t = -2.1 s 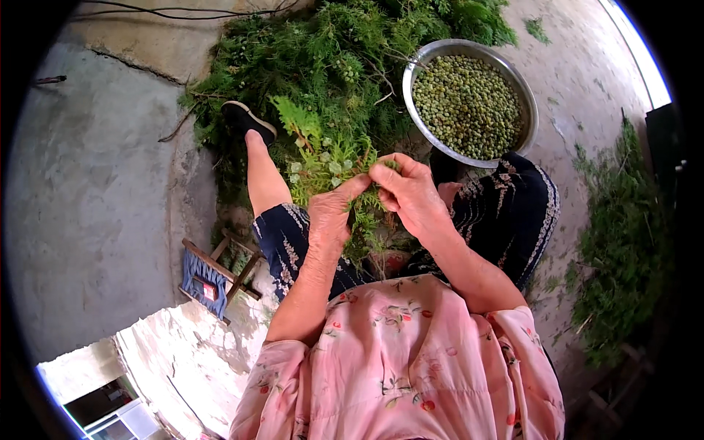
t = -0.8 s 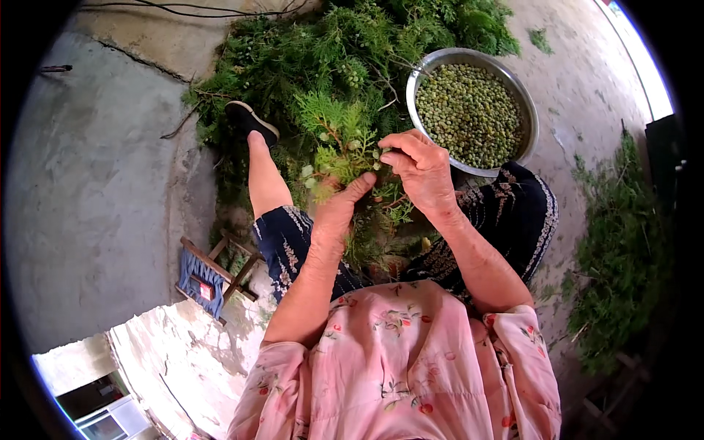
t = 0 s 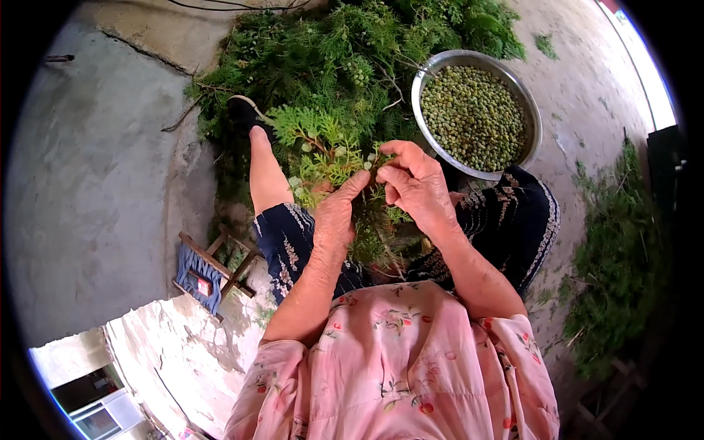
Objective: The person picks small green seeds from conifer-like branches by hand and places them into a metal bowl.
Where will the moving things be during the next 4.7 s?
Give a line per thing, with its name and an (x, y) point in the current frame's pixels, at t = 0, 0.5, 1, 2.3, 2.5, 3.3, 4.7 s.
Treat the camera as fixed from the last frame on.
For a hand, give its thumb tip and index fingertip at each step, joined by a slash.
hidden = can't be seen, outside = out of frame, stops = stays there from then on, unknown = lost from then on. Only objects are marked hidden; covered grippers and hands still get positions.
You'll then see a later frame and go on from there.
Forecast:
leafy conifer branch: (339, 163) (340, 159) (361, 153) (378, 163) (375, 180) (371, 195) (365, 216)
left hand: (362, 173)/(358, 169) (370, 182)/(365, 171) (381, 179)/(377, 172) (382, 180)/(384, 176) (374, 187)/(372, 185) (371, 214)/(378, 186) (364, 225)/(377, 204)
right hand: (383, 171)/(381, 153) (373, 178)/(375, 166) (409, 147)/(403, 164) (391, 172)/(400, 154) (432, 145)/(430, 137) (423, 140)/(412, 131) (492, 114)/(500, 93)

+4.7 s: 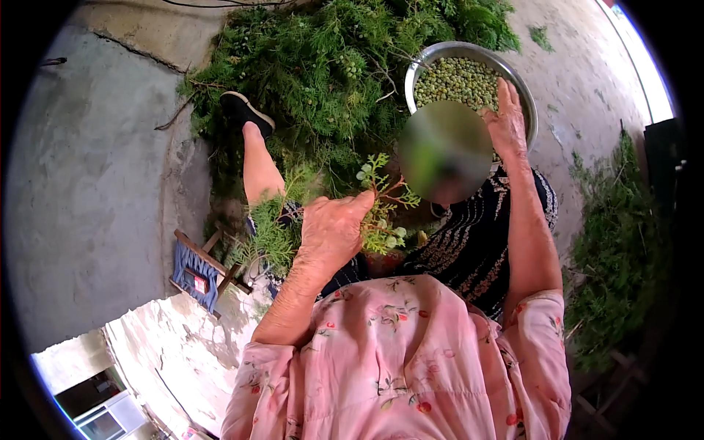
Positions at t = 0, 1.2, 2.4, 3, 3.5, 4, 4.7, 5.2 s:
leafy conifer branch: (357, 209) (350, 205) (358, 220) (358, 191) (354, 197) (365, 211) (355, 208) (318, 155)
left hand: (357, 219)/(370, 196) (349, 213)/(351, 194) (368, 220)/(368, 215) (366, 198)/(358, 185) (360, 193)/(356, 187) (375, 204)/(367, 200) (364, 205)/(353, 195) (297, 140)/(296, 138)
right hand: (485, 104)/(493, 83) (416, 160)/(405, 155) (402, 161)/(393, 158) (391, 171)/(382, 171) (405, 166)/(398, 169) (376, 169)/(372, 163) (381, 161)/(384, 160) (520, 79)/(510, 82)

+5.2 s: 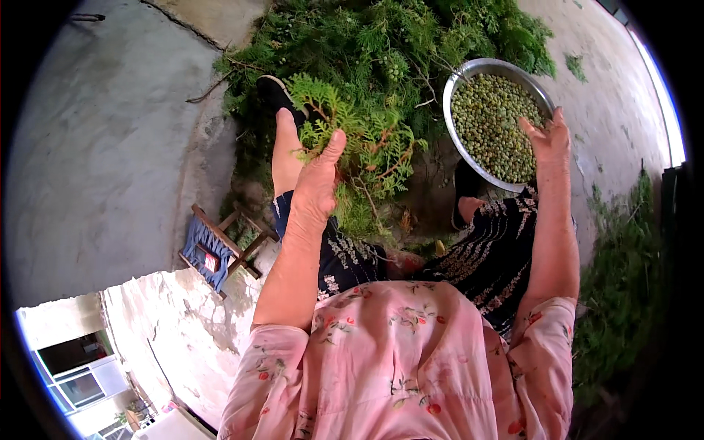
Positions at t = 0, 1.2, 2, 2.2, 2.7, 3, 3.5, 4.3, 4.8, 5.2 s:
leafy conifer branch: (361, 148) (354, 161) (656, 186) hidden hidden hidden hidden hidden hidden hidden
left hand: (345, 130)/(339, 129) (311, 128)/(313, 119) (366, 191)/(368, 191) (379, 188)/(382, 187) (348, 151)/(354, 143) (250, 170)/(256, 155) (225, 179)/(232, 169) (281, 94)/(290, 92) (260, 111)/(264, 110) (269, 103)/(274, 102)
right hand: (559, 108)/(548, 108) (423, 219)/(417, 220) (650, 236)/(644, 231) (658, 310)/(654, 307) (577, 177)/(572, 166) (508, 165)/(502, 154) (462, 119)/(452, 108) (397, 181)/(392, 181) (391, 201)/(395, 198) (436, 199)/(436, 200)

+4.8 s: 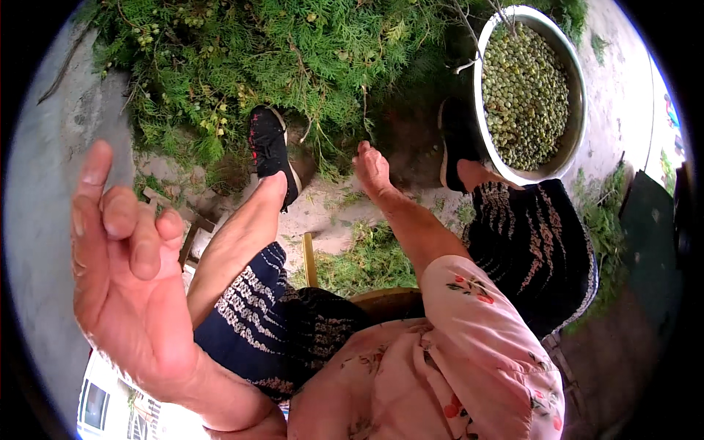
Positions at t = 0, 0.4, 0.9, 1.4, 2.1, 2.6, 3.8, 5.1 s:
small conifer sprig with seeds: hidden hidden hidden hidden hidden hidden (441, 89) (456, 162)
left hand: (90, 214)/(111, 146) (93, 208)/(122, 121) (112, 176)/(163, 111) (312, 116)/(316, 81) (361, 128)/(378, 93) (329, 141)/(323, 98) (395, 148)/(351, 77) (471, 179)/(451, 146)
right hand: (356, 159)/(362, 155) (418, 162)/(418, 165) (424, 150)/(433, 141) (408, 128)/(410, 124) (501, 132)/(493, 119) (430, 131)/(430, 130) (458, 119)/(470, 107) (520, 143)/(469, 120)

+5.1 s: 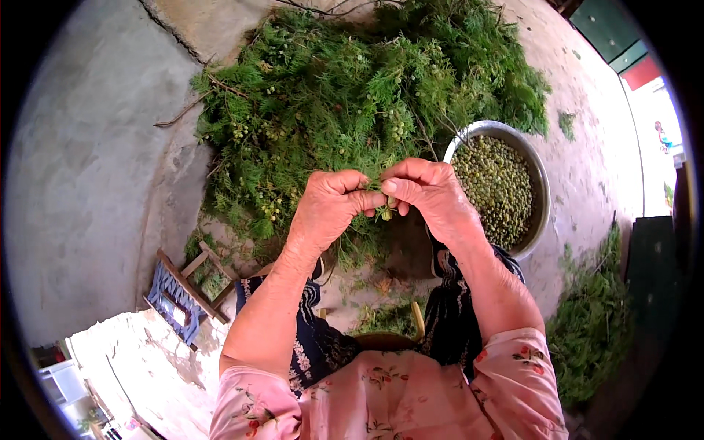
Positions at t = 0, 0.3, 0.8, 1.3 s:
small conifer sprig with seeds: (377, 195) (381, 178) (388, 183) (395, 180)
left hand: (383, 200)/(379, 193) (380, 181)/(375, 186) (389, 187)/(385, 190) (391, 182)/(388, 180)
right hand: (387, 182)/(382, 184) (411, 161)/(398, 162) (412, 163)/(398, 160) (413, 170)/(404, 176)

